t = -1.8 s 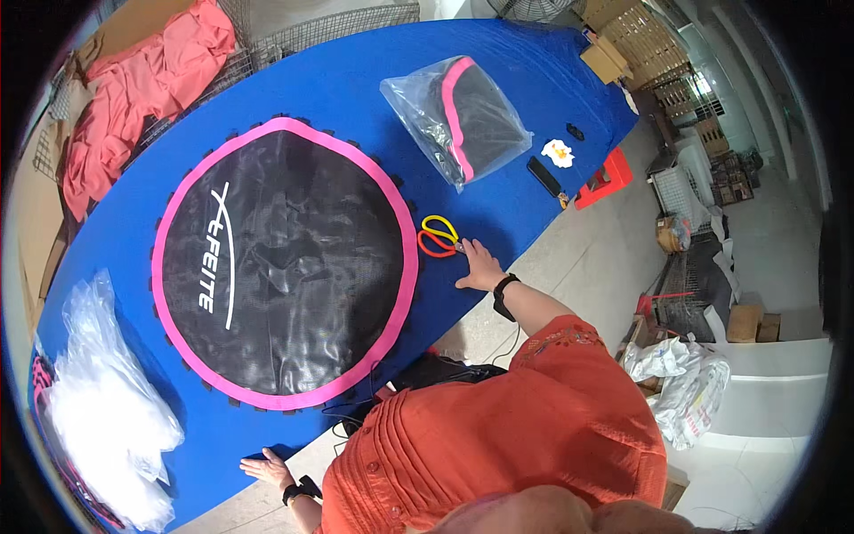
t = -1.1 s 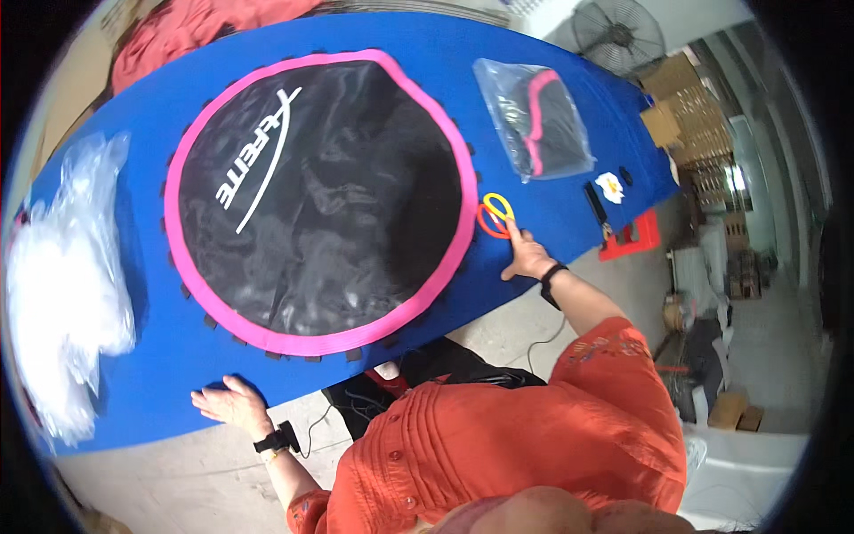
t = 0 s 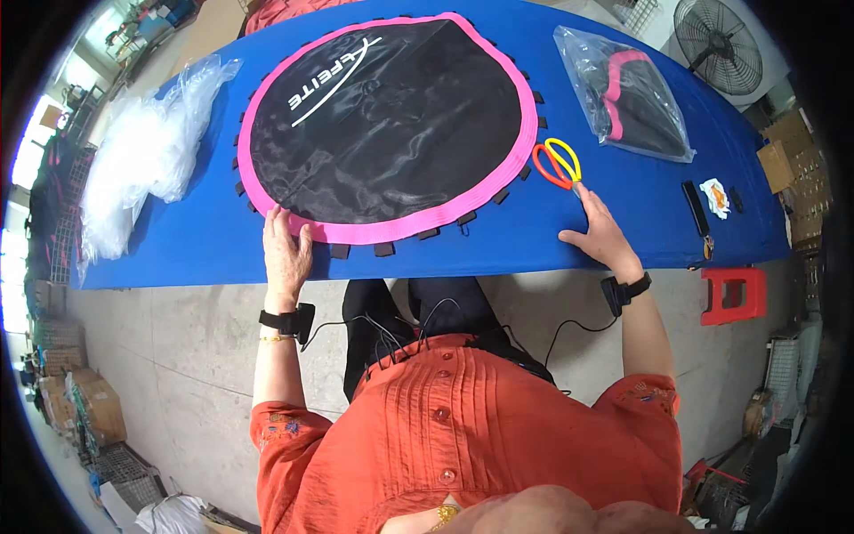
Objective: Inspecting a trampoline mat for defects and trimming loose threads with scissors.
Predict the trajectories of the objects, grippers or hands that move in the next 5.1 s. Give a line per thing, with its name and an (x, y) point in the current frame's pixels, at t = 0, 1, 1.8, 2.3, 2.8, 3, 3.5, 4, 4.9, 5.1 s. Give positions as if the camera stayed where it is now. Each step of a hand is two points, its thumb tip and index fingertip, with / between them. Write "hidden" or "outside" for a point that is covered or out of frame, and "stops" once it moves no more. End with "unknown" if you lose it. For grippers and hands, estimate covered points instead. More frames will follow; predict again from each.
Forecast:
left hand: (302, 226)/(283, 209) (309, 229)/(297, 216) (305, 226)/(296, 221) (302, 226)/(292, 222) (302, 225)/(293, 221) (301, 225)/(292, 222) (300, 226)/(292, 224) (309, 224)/(301, 221) stops
right hand: (563, 240)/(578, 185) (568, 222)/(591, 195) (566, 220)/(588, 194) (560, 220)/(584, 195) (560, 219)/(584, 195) (559, 218)/(583, 193) (557, 218)/(580, 194) (566, 218)/(588, 193) (574, 216)/(593, 191) (574, 215)/(594, 191)

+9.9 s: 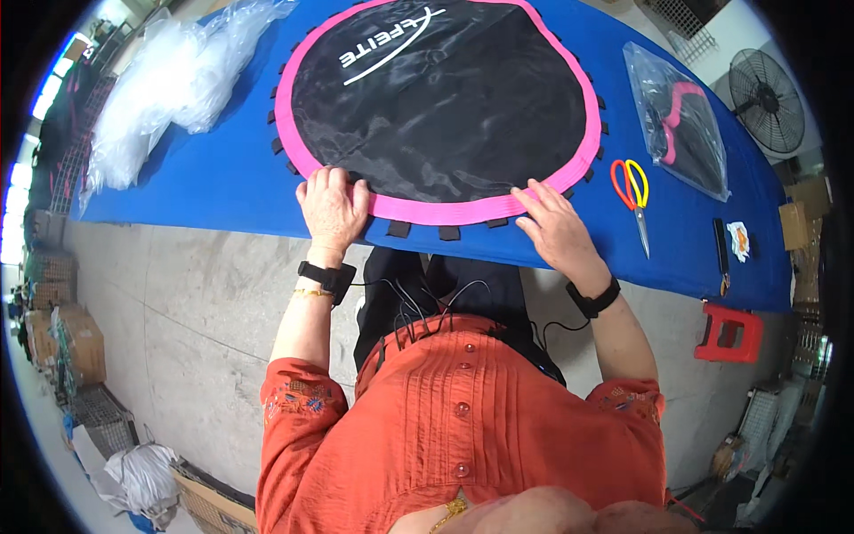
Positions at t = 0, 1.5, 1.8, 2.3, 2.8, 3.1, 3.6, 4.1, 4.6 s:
left hand: (362, 184)/(346, 177) (383, 194)/(377, 169) (383, 190)/(378, 167) (383, 192)/(375, 172) (398, 201)/(381, 173) (405, 217)/(380, 173) (405, 215)/(377, 170) (419, 216)/(388, 171) (399, 195)/(383, 176)
right hand: (520, 221)/(520, 188) (523, 214)/(532, 182) (523, 213)/(532, 181) (526, 215)/(534, 182) (532, 210)/(540, 176) (532, 197)/(536, 162) (549, 241)/(553, 192) (572, 265)/(560, 218) (562, 267)/(558, 222)

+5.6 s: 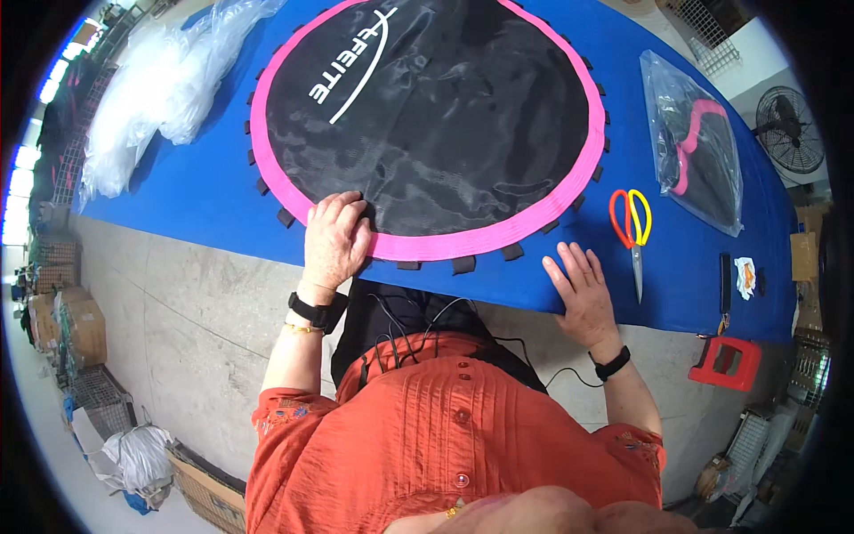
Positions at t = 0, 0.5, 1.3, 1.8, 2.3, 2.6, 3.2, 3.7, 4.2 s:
scissors with red and yellow handles: (634, 234) (634, 234) (634, 234) (634, 234) (634, 234) (631, 231) (657, 242) (661, 239) (667, 243)
left hand: (364, 223)/(363, 204) (376, 220)/(375, 189) (358, 221)/(360, 191) (357, 220)/(357, 186) unknown
right hand: (553, 302)/(545, 260) (558, 299)/(547, 252) (523, 305)/(532, 253) (522, 304)/(533, 254) (588, 277)/(600, 245) (629, 274)/(634, 250) (669, 270)/(671, 259) (668, 269)/(670, 259) (677, 267)/(679, 263)

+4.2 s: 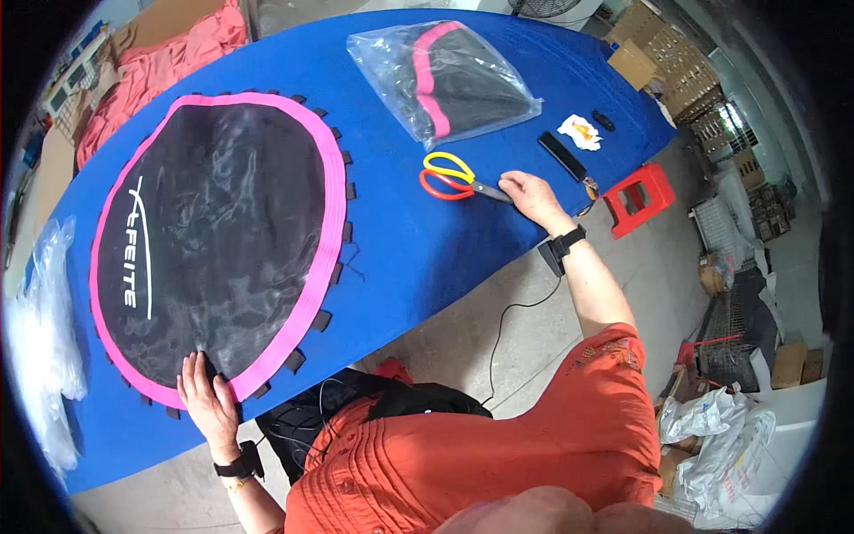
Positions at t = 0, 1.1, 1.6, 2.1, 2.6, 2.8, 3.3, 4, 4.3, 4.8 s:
black smartphone with keychain: (562, 156) (567, 146) (561, 145) (560, 150) (578, 156) (575, 119) (156, 279) (144, 323) (146, 319) (160, 322)
right hand: (500, 185)/(502, 179) (561, 176)/(580, 151) (561, 177)/(580, 146) (557, 173)/(573, 174) (578, 175)/(588, 184) (573, 145)/(581, 151) (222, 293)/(228, 220) (209, 352)/(195, 259) (227, 350)/(190, 266) (235, 285)/(216, 262)

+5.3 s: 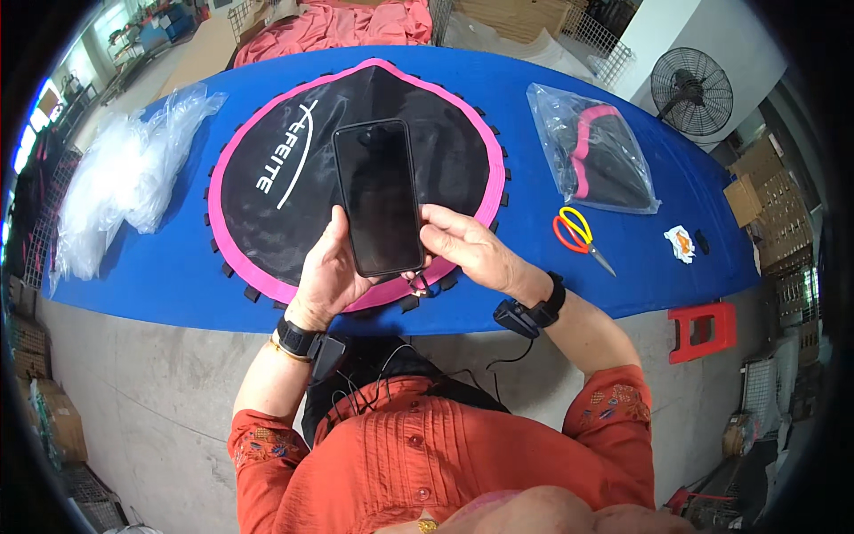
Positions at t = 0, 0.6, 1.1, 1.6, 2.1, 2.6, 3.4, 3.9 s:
black smartphone with keychain: (379, 198) (378, 197) (397, 217) (612, 216) (644, 255) (634, 248) (603, 248) (603, 248)
round black trampoline mat with pink rim: (340, 184) (340, 184) (340, 184) (340, 184) (340, 184) (340, 184) (356, 198) (362, 211)
left hand: (327, 201)/(398, 202) (329, 204)/(402, 204) (348, 218)/(391, 219) (364, 244)/(378, 245) (311, 286)/(307, 268) (330, 301)/(312, 269) (333, 315)/(320, 286) (346, 305)/(343, 285)
right hand: (419, 229)/(395, 223) (410, 287)/(394, 250) (421, 259)/(421, 273) (581, 253)/(574, 268) (651, 269)/(641, 277) (641, 267)/(646, 285) (613, 262)/(616, 252) (456, 260)/(458, 254)

